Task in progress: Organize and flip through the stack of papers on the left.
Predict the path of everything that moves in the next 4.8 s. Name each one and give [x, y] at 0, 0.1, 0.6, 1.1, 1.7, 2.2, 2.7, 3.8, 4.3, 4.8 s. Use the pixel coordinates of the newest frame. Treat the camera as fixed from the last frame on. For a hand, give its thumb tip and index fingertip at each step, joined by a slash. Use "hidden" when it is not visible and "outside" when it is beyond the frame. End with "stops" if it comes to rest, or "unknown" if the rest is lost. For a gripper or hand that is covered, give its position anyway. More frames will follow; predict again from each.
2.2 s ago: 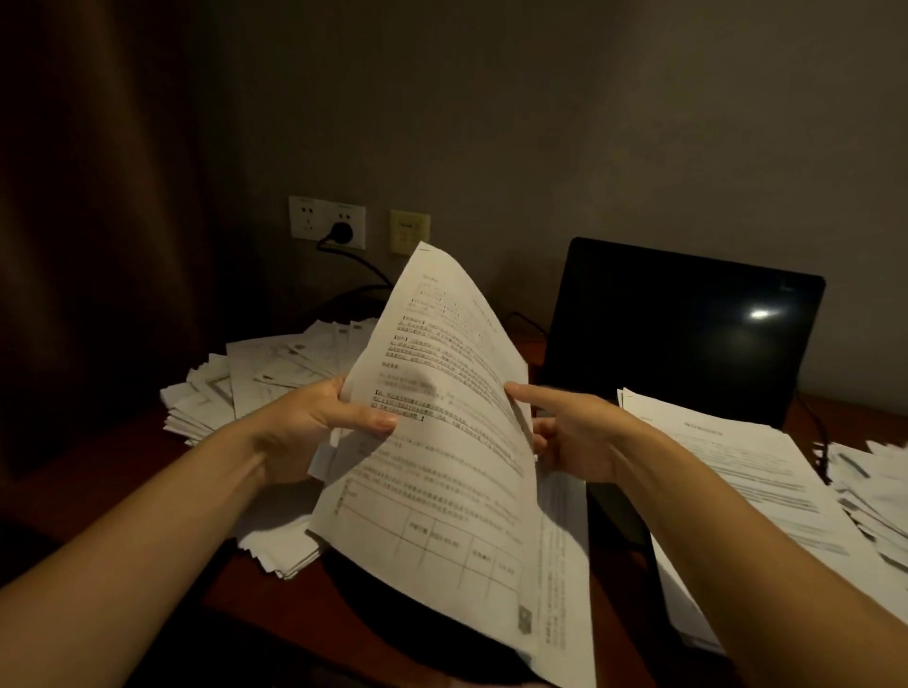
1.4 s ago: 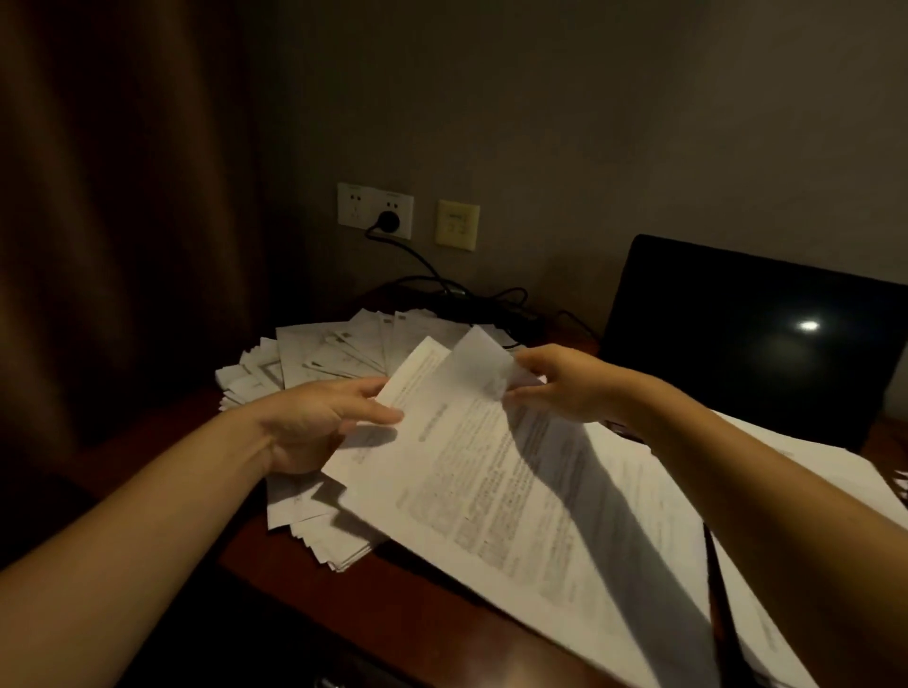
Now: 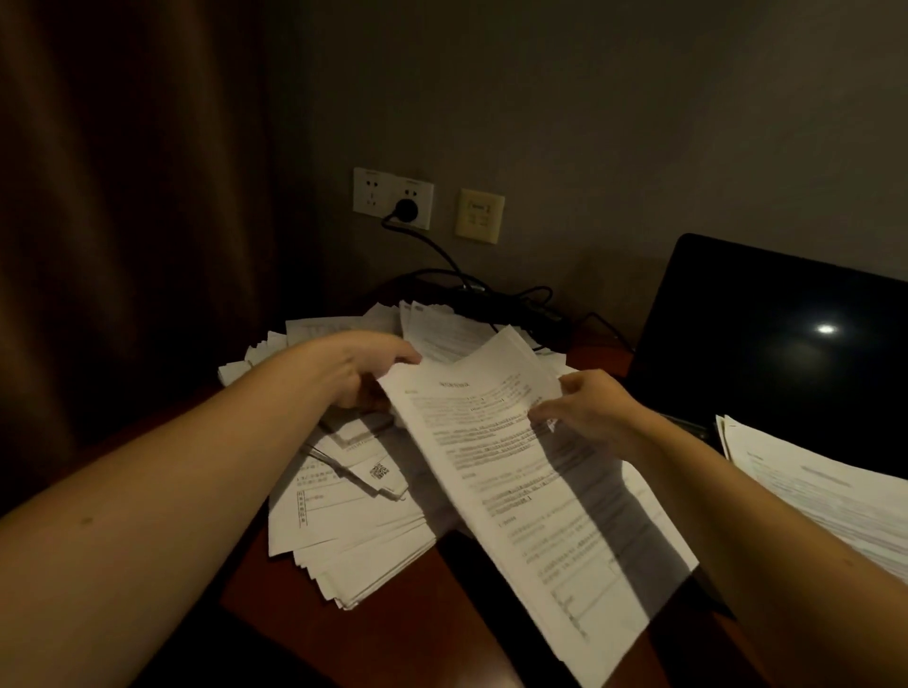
sheaf of printed papers: [532, 489] [529, 493] [515, 489] [603, 504] [604, 547] [550, 488] [517, 413] [510, 338] [699, 459] [848, 597]
small set of printed sheets: [443, 333] [438, 326] [370, 386] [423, 466] [414, 470] [398, 405] [420, 296] hidden hidden hidden
left hand: [422, 365]/[421, 377] [415, 375]/[413, 384] [344, 373]/[351, 374] [440, 441]/[405, 486] [463, 447]/[455, 406] [430, 343]/[438, 341] [407, 296]/[432, 310] [460, 410]/[461, 374] [617, 444]/[634, 386] [826, 560]/[845, 497]
right hand: [527, 416]/[538, 409] [529, 414]/[538, 408] [540, 406]/[560, 414] [665, 439]/[668, 441] [690, 467]/[688, 470] [660, 436]/[649, 434] [645, 373]/[640, 369] [568, 417]/[588, 376] [831, 502]/[846, 463] outside

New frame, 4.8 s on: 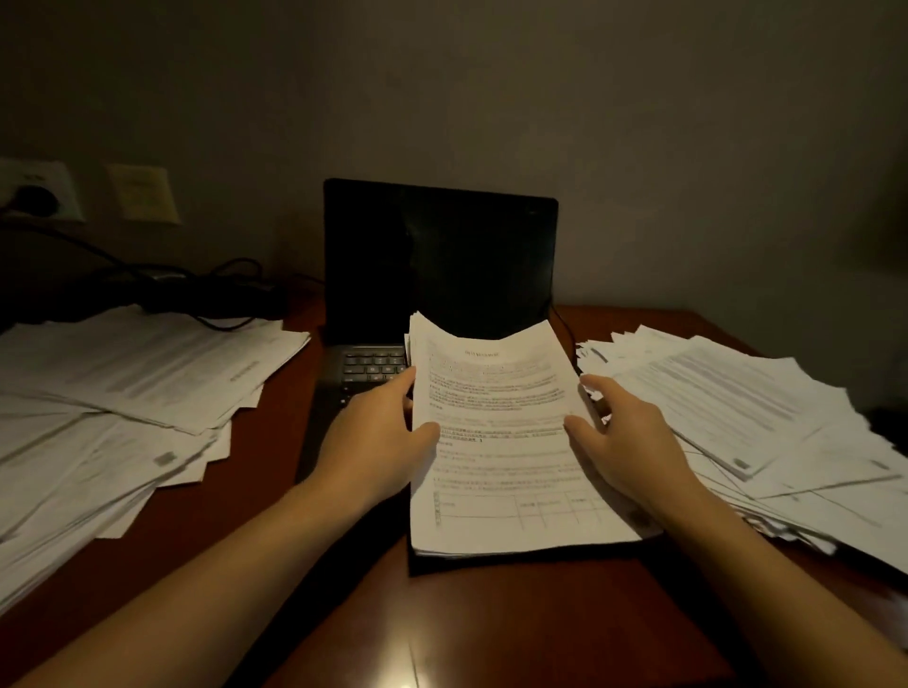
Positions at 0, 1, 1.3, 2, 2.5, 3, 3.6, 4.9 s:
sheaf of printed papers: [508, 433] [491, 448] [478, 448] [401, 436] stops
sheaf of printed papers: [149, 366] [149, 366] [149, 366] [149, 366] [149, 366] [142, 360] [54, 424] [35, 458]
messy fanned pile of papers: [92, 440] [92, 440] [92, 440] [92, 440] [92, 440] [152, 513] [151, 538] outside
left hand: [441, 413]/[448, 363] [426, 426]/[408, 419] [416, 422]/[399, 421] [351, 422]/[340, 391] [52, 427]/[45, 402] [10, 357]/[23, 327] outside [76, 518]/[92, 448]
right hand: [564, 409]/[579, 367] [552, 421]/[558, 394] [540, 427]/[549, 384] [424, 421]/[426, 403] [164, 431]/[177, 402] [82, 415]/[96, 393] [110, 404]/[111, 401] [112, 485]/[166, 402]

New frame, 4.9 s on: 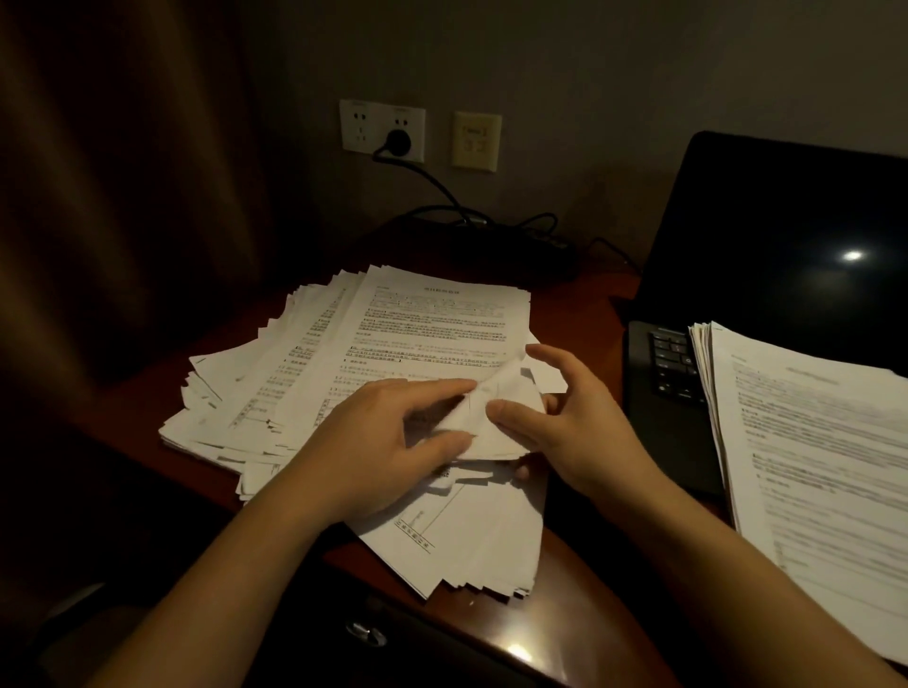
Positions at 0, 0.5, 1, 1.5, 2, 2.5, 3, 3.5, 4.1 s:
left hand: [469, 429]/[479, 371] [461, 420]/[473, 370] [451, 422]/[465, 357] [463, 439]/[462, 368] [417, 390]/[463, 364] [436, 397]/[453, 341] [460, 441]/[464, 372] [454, 427]/[472, 374] [425, 387]/[448, 316]
right hand: [488, 408]/[521, 344] [491, 409]/[523, 342] [502, 411]/[527, 345] [489, 411]/[523, 345] [495, 419]/[524, 343] [502, 420]/[523, 347] [490, 412]/[522, 344] [495, 419]/[522, 345] [502, 428]/[522, 346]

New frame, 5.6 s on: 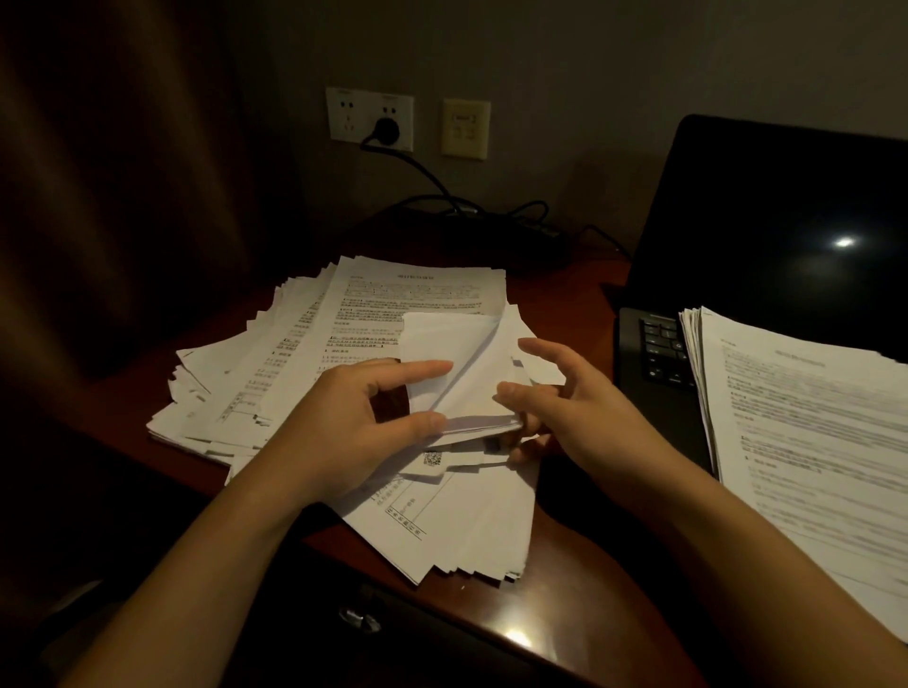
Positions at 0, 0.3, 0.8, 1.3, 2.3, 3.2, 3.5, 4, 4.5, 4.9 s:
sheaf of printed papers: [400, 348] [401, 348] [400, 346] [402, 346] [505, 357] [540, 232] [544, 232] [687, 335] [786, 450] [779, 459]
left hand: [441, 416]/[451, 362] [411, 379]/[447, 317] [426, 391]/[450, 339] [444, 408]/[453, 367] [478, 433]/[527, 404] [452, 229]/[423, 173] [456, 251]/[438, 199] [620, 305]/[598, 214] [742, 407]/[743, 335] [759, 421]/[729, 334]
right hand: [495, 387]/[510, 334] [496, 410]/[511, 339] [490, 403]/[512, 336] [480, 396]/[507, 329] [551, 361]/[540, 354] [587, 265]/[639, 211] [595, 261]/[634, 221] [833, 314]/[850, 270] outside outside

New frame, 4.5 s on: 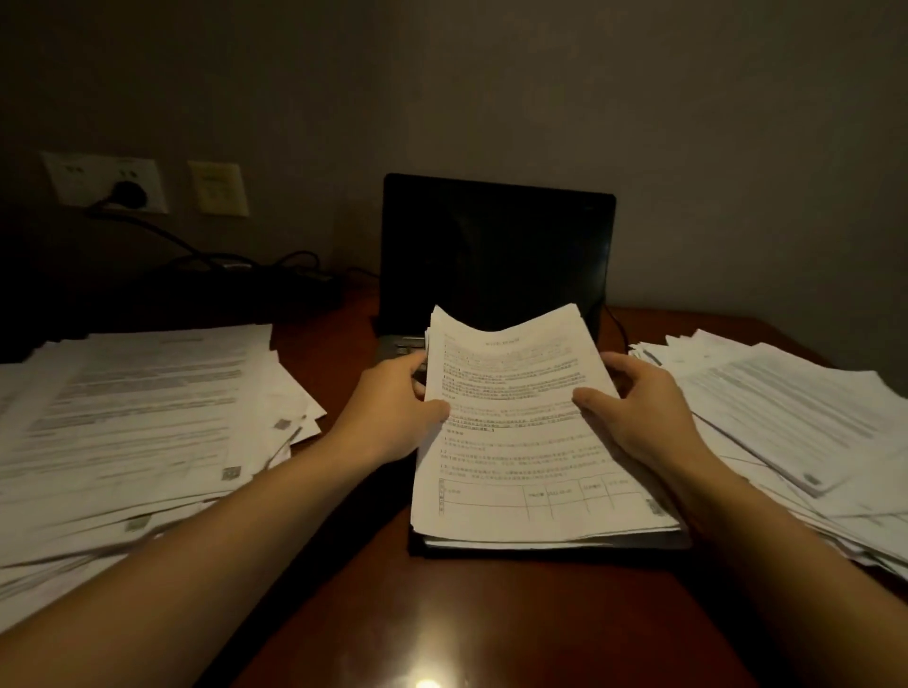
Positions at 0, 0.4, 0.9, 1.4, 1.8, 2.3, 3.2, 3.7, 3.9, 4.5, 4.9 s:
sheaf of printed papers: [525, 426] [524, 434] [546, 410] stops
sheaf of printed papers: [135, 411] [135, 411] [135, 411] [184, 403] [210, 396] [192, 407] [197, 400] stops
left hand: [448, 401]/[445, 343] [461, 409]/[436, 344] [316, 406]/[292, 354] [150, 434]/[150, 402] [170, 415]/[174, 397] [214, 483]/[241, 419] [182, 471]/[197, 431] [158, 430]/[169, 438] [145, 425]/[138, 395] [155, 427]/[160, 446] [176, 452]/[192, 410]
right hand: [578, 388]/[592, 353] [575, 399]/[586, 387] [406, 400]/[409, 389] [268, 424]/[286, 395] [246, 426]/[274, 351] [252, 445]/[285, 364] [249, 432]/[287, 362] [253, 437]/[283, 365] [251, 433]/[276, 361] [249, 441]/[273, 358] [247, 425]/[278, 356]

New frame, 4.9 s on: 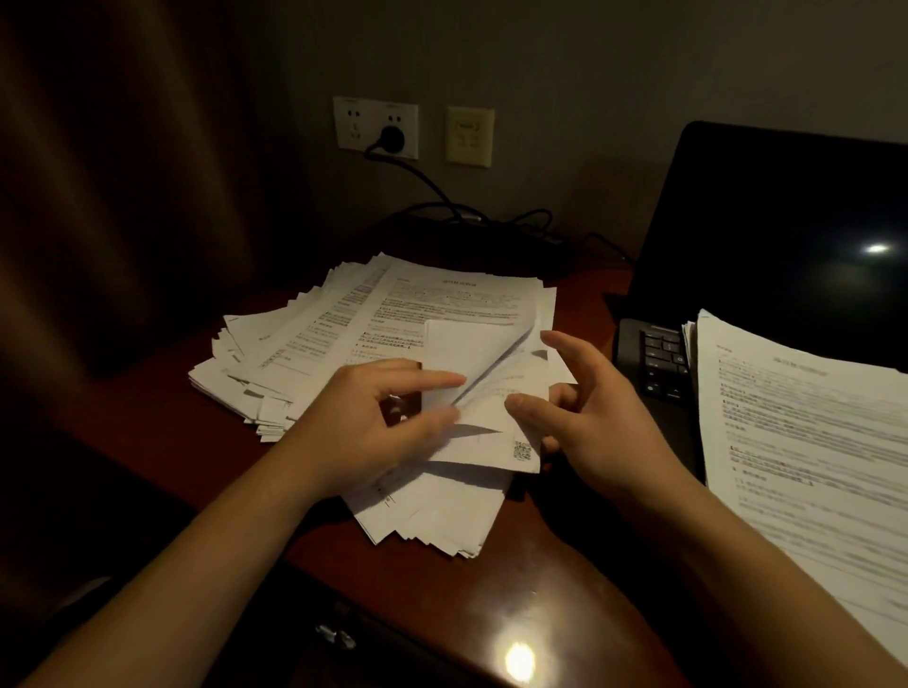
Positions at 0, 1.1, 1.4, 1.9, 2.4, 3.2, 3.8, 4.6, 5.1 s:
sheaf of printed papers: [440, 352] [447, 350] [452, 350] [455, 348] [470, 346] [492, 276] [517, 221] [756, 412] [883, 493]
left hand: [449, 407]/[467, 369] [446, 395]/[461, 344] [439, 381]/[463, 329] [420, 372]/[443, 303] [442, 408]/[468, 337] [399, 306]/[396, 269] [409, 298]/[403, 267] [653, 379]/[662, 297] [748, 435]/[778, 367]
right hand: [512, 397]/[541, 328] [522, 386]/[552, 328] [527, 387]/[557, 320] [544, 375]/[581, 305] [579, 335]/[556, 343] [584, 347]/[581, 304] [589, 320]/[594, 277] [893, 414]/[890, 378] outside

